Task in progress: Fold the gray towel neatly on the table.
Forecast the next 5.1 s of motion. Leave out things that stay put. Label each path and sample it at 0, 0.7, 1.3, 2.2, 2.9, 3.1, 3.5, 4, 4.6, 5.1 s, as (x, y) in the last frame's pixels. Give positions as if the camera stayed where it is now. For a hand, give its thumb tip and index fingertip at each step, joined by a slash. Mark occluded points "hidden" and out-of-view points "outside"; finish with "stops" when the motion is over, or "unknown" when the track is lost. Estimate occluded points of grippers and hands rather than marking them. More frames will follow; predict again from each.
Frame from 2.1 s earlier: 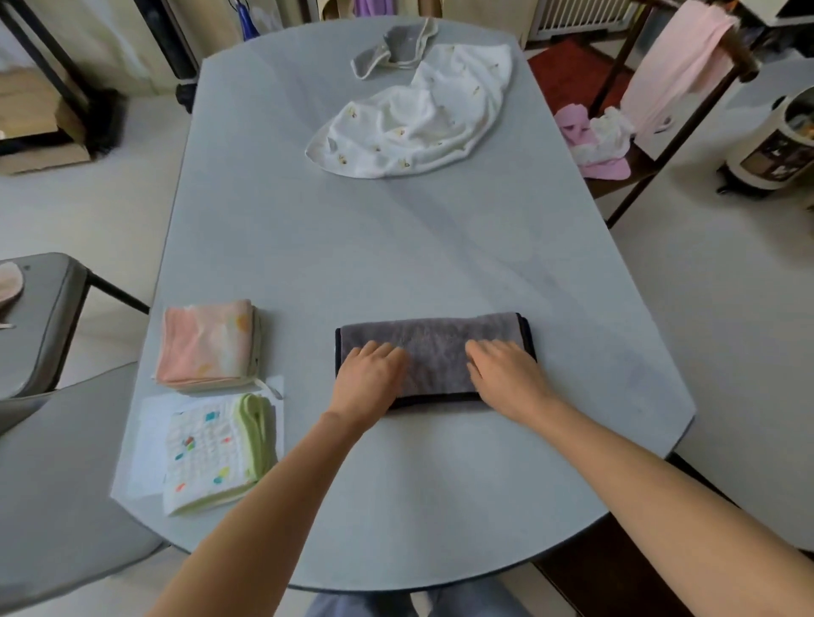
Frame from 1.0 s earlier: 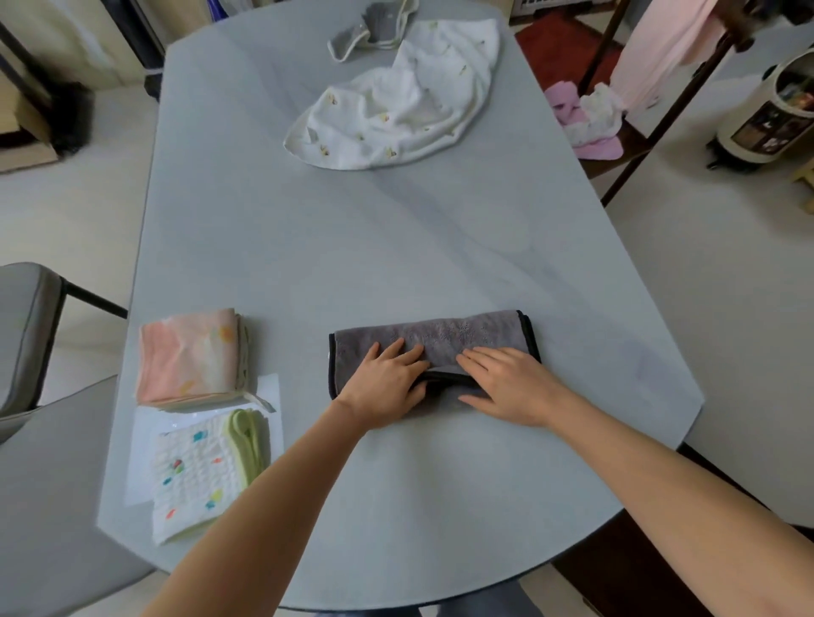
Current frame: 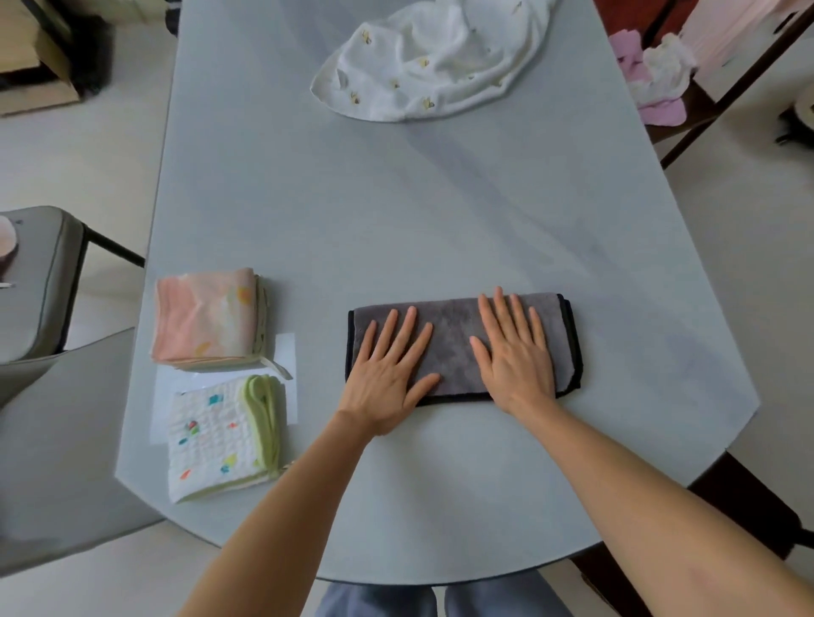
gray towel with black trim: (462, 347) (463, 353) (453, 351) (508, 337) (514, 346) (518, 348) (514, 351) (553, 370) (565, 337) (535, 316)
left hand: (434, 370)/(423, 323) (362, 317)/(370, 353) (360, 315)/(357, 331) (554, 360)/(544, 312) (495, 304)/(481, 304) (501, 304)/(480, 306) (498, 314)/(474, 309) (517, 353)/(512, 347) (541, 284)/(489, 289) (528, 258)/(498, 270)
right hand: (477, 337)/(489, 299) (462, 348)/(459, 309) (458, 350)/(457, 312) (561, 301)/(556, 320) (553, 304)/(560, 294) (562, 307)/(569, 293) (525, 297)/(556, 318) (562, 308)/(552, 311) (608, 254)/(612, 272) (602, 238)/(582, 264)

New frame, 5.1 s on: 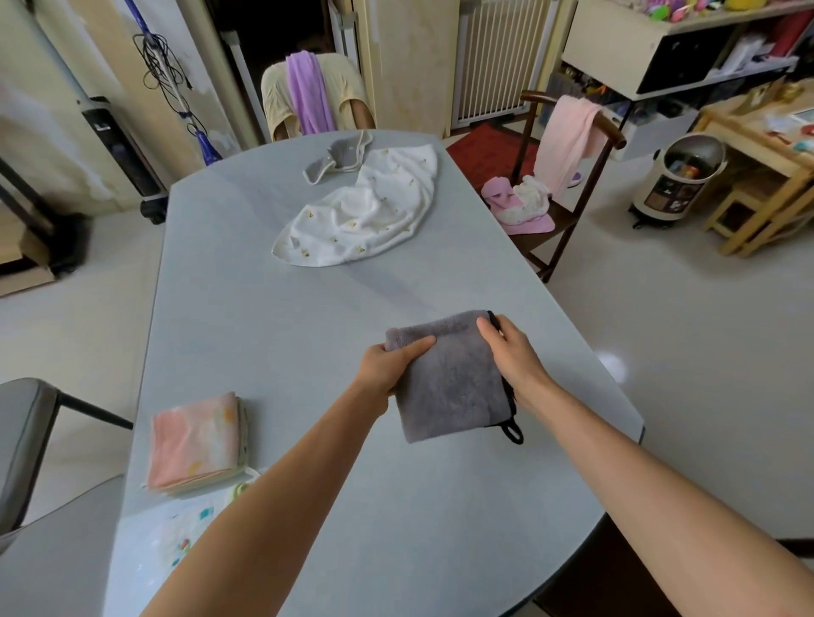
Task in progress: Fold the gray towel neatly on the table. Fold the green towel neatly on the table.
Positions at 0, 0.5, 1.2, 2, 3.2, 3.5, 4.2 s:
gray towel with black trim: (450, 377) (441, 370) (443, 370) (387, 392) (315, 388) (318, 387) (396, 298)
left hand: (434, 339)/(421, 350) (432, 374)/(424, 343) (415, 410)/(425, 373) (358, 358)/(355, 363) (302, 382)/(294, 360) (298, 378)/(292, 352) outside
right hand: (475, 318)/(472, 336) (456, 366)/(456, 367) (457, 362)/(457, 364) (403, 356)/(409, 360) (323, 380)/(329, 354) (323, 372)/(329, 346) outside/(10, 548)

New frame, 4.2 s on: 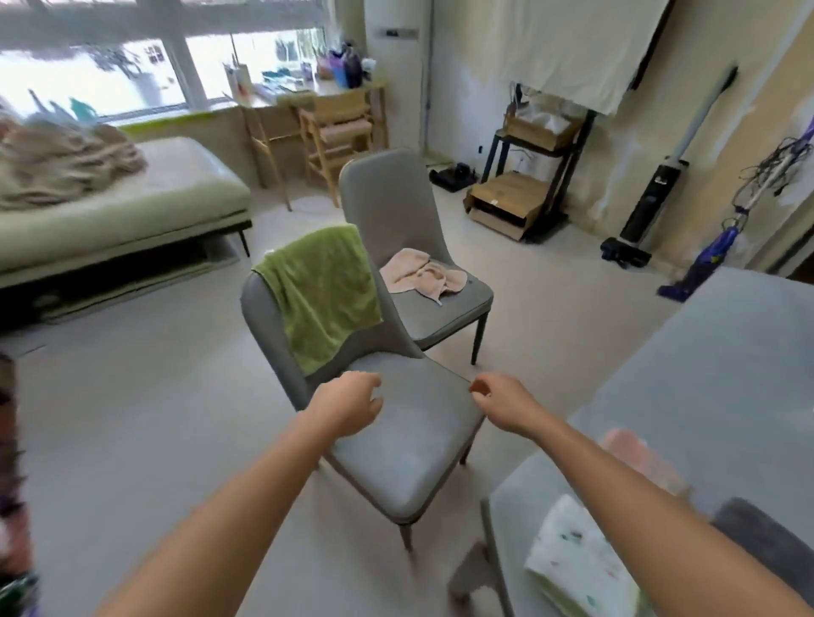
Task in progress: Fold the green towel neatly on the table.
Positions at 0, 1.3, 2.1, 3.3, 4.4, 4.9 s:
green embroidered towel: (323, 290) (294, 308) (364, 479) outside outside (793, 565)
left hand: (380, 391)/(379, 378) (188, 278)/(187, 246) (253, 370)/(249, 382) outside outside outside
right hand: (476, 392)/(472, 393) (222, 273)/(220, 271) (293, 396)/(282, 400) outside outside outside

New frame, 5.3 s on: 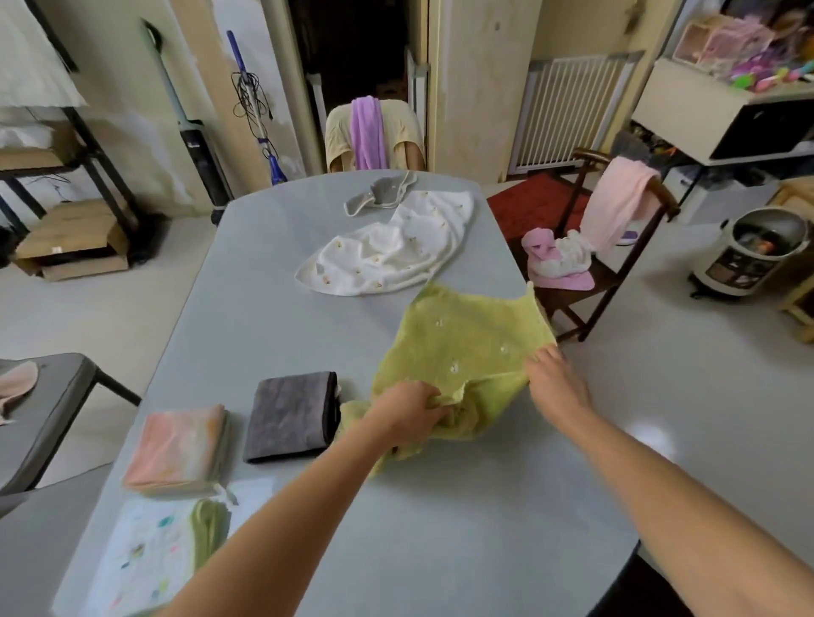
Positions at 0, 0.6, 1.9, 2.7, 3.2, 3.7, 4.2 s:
green embroidered towel: (458, 363) (477, 427) (441, 466) (411, 539) outside outside outside
left hand: (449, 405)/(433, 416) (369, 451)/(362, 446) (305, 535)/(335, 503) (295, 546)/(307, 545) outside outside outside
right hand: (538, 370)/(530, 372) (439, 512)/(440, 486) outside/(356, 605) outside outside outside outside

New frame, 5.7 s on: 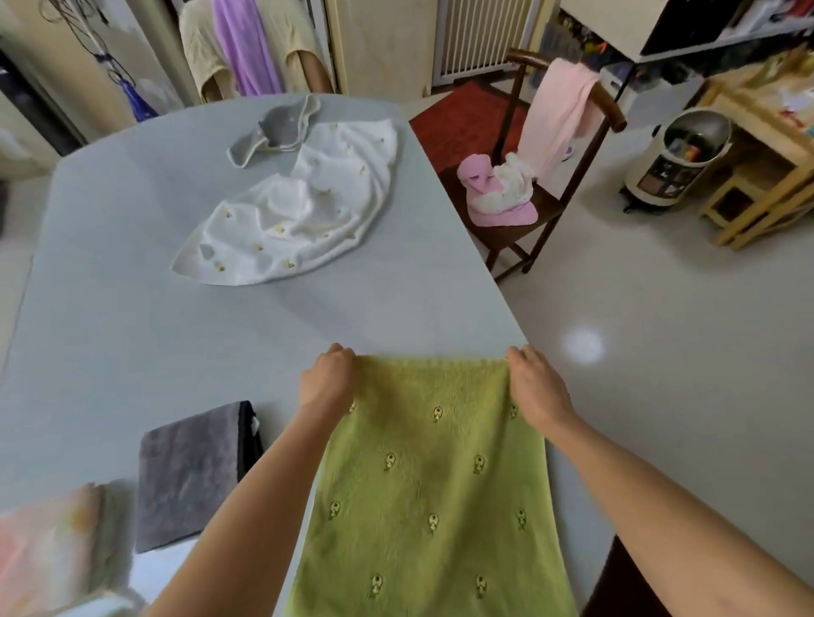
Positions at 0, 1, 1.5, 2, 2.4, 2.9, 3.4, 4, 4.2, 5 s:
green embroidered towel: (435, 490) (428, 460) (406, 470) (397, 432) (369, 339) (389, 368) (421, 517) (418, 445) (410, 445) (398, 439)
left hand: (340, 364)/(350, 364) (325, 344)/(310, 371) (269, 365)/(266, 381) (234, 322)/(232, 333) (139, 243)/(147, 209) (107, 276)/(122, 278) (268, 416)/(272, 417) (293, 363)/(296, 348) (379, 376)/(369, 344) (458, 420)/(450, 375)
right hand: (531, 374)/(513, 363) (487, 343)/(501, 349) (494, 336)/(504, 341) (536, 300)/(527, 309) (563, 218)/(555, 201) (650, 197)/(653, 204) (521, 358)/(515, 355) (467, 318)/(467, 307) (402, 350)/(404, 319) (515, 442)/(527, 446)

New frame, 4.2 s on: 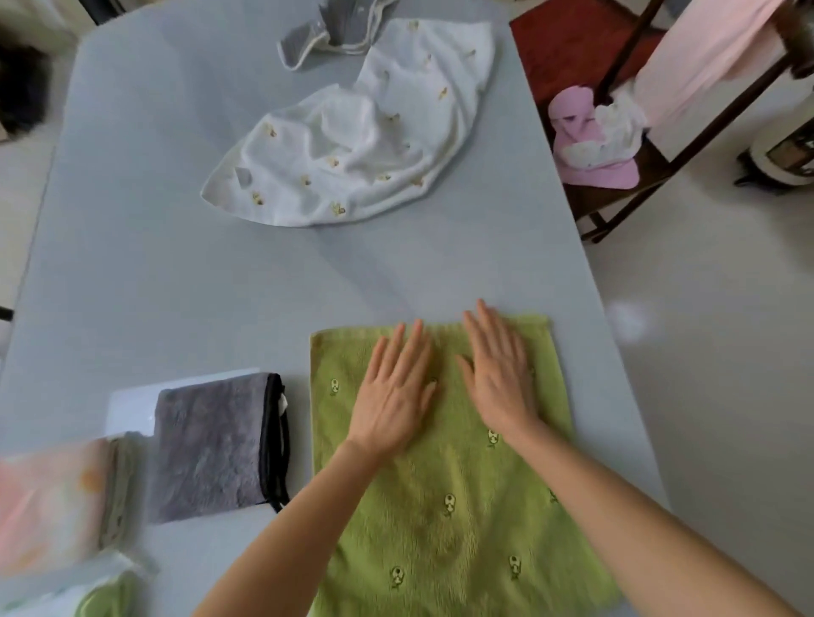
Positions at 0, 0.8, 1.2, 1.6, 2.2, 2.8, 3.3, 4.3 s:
green embroidered towel: (452, 477) (437, 462) (443, 473) (453, 473) (459, 476) (465, 481) (458, 475) (457, 506)
left hand: (428, 383)/(422, 340) (514, 460)/(516, 400) (525, 479)/(533, 415) (548, 513)/(552, 433) (523, 484)/(523, 426) (352, 448)/(342, 473) (336, 480)/(315, 478) (391, 528)/(356, 473)
right hand: (462, 354)/(472, 316) (581, 505)/(594, 511) (549, 566)/(557, 576) (639, 591)/(632, 564) (602, 567)/(642, 533) (451, 427)/(460, 383) (398, 475)/(407, 420) (475, 506)/(505, 454)

